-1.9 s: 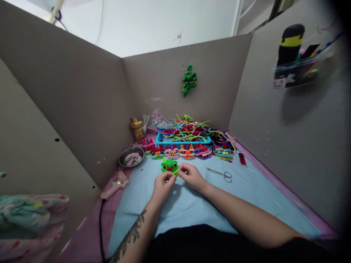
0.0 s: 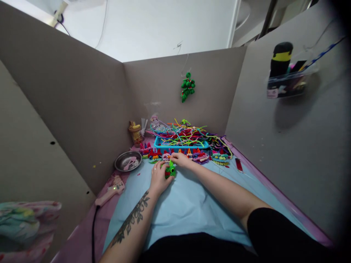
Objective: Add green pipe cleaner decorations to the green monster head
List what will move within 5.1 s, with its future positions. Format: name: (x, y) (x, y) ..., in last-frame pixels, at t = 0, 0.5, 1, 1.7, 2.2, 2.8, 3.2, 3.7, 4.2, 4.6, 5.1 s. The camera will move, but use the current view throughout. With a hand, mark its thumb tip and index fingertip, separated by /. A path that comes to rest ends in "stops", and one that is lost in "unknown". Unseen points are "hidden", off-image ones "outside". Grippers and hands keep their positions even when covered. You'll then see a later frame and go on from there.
left hand: (172, 177)/(170, 167) (170, 171)/(170, 168) (168, 174)/(169, 172) (169, 174)/(169, 172) (166, 173)/(167, 170) (169, 173)/(169, 170) (169, 174)/(169, 173) (158, 168)/(161, 165) (157, 169)/(159, 164) (164, 174)/(163, 162) (165, 173)/(162, 162)
right hand: (171, 160)/(172, 162) (172, 160)/(173, 164) (173, 163)/(173, 166) (173, 166)/(173, 170) (173, 163)/(173, 169) (172, 167)/(173, 169) (173, 166)/(175, 168) (173, 174)/(173, 165) stops

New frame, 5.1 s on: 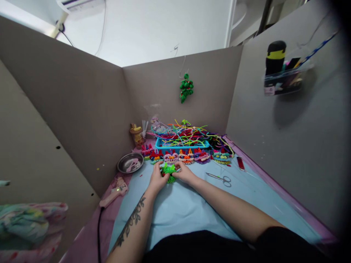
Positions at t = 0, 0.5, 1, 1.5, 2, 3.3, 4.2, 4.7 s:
left hand: (167, 174)/(164, 163) (167, 174)/(163, 163) (169, 174)/(163, 163) (168, 172)/(163, 162) (161, 167)/(160, 162) stops
right hand: (173, 175)/(175, 167) (174, 176)/(174, 168) (173, 170)/(175, 164) (173, 167)/(171, 165) (175, 167)/(174, 168) (181, 171)/(179, 173) (174, 166)/(173, 167) (177, 164)/(174, 164)

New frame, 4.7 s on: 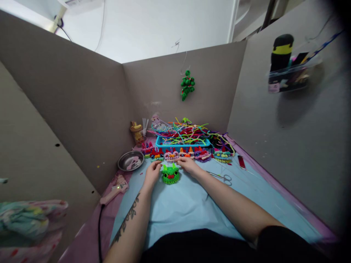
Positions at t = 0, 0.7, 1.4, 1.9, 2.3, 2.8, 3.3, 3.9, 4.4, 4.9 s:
left hand: (161, 165)/(162, 163) (165, 170)/(165, 161) (165, 171)/(166, 164) (164, 169)/(165, 161) (174, 173)/(173, 167) (174, 174)/(173, 170) (171, 174)/(171, 171) (169, 174)/(169, 172) (169, 172)/(165, 165) (171, 175)/(169, 167)
right hand: (178, 163)/(175, 163) (175, 168)/(171, 161) (176, 169)/(173, 164) (175, 168)/(171, 161) (174, 165)/(170, 163) (175, 167)/(174, 167) (173, 169)/(173, 170) (174, 169)/(172, 171) (175, 167)/(171, 163) (174, 168)/(172, 167)

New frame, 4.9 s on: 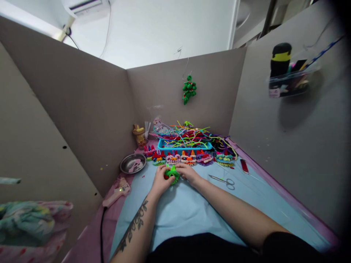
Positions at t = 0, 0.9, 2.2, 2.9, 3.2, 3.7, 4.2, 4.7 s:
green pipe cleaner monster head: (172, 175) (172, 177) (173, 181) (174, 180) (175, 182) (176, 182) (175, 183) (176, 178)
short light green pipe cleaner piece: (173, 169) (175, 170) hidden hidden hidden hidden hidden (180, 169)
left hand: (173, 178)/(171, 170) (168, 176)/(167, 164) (167, 173)/(168, 176) (171, 178)/(168, 170) (173, 178)/(168, 170) (174, 178)/(168, 171) (174, 178)/(169, 171) (169, 176)/(165, 166)
right hand: (176, 170)/(174, 170) (177, 169)/(175, 169) (169, 177)/(170, 165) (172, 171)/(168, 170) (167, 172)/(166, 172) (168, 172)/(167, 173) (168, 172)/(167, 173) (185, 171)/(178, 165)

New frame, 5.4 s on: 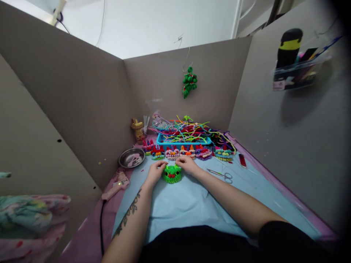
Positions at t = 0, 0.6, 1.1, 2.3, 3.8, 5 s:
left hand: (166, 165)/(168, 164) (164, 166)/(167, 166) (163, 164)/(165, 160) (164, 164)/(164, 159) (167, 169)/(159, 154) (150, 159)/(150, 166)
right hand: (176, 163)/(177, 166) (178, 165)/(178, 167) (179, 162)/(176, 162) (182, 161)/(179, 159) (187, 155)/(189, 146) (205, 126)/(205, 128)

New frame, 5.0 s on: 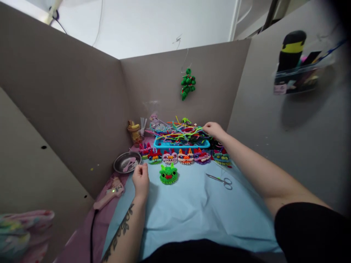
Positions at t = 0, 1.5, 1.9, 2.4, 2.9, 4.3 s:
long light green pipe cleaner: hidden (147, 158) (155, 160) (149, 158) (155, 143) (184, 164)
left hand: (146, 165)/(146, 172) (147, 158)/(146, 157) (154, 161)/(153, 160) (158, 161)/(160, 158) (167, 166)/(169, 164) (177, 175)/(177, 180)
right hand: (203, 130)/(204, 131) (187, 141)/(189, 144) (177, 175)/(170, 174) (178, 178)/(171, 175) (175, 174)/(175, 175) (177, 169)/(178, 171)

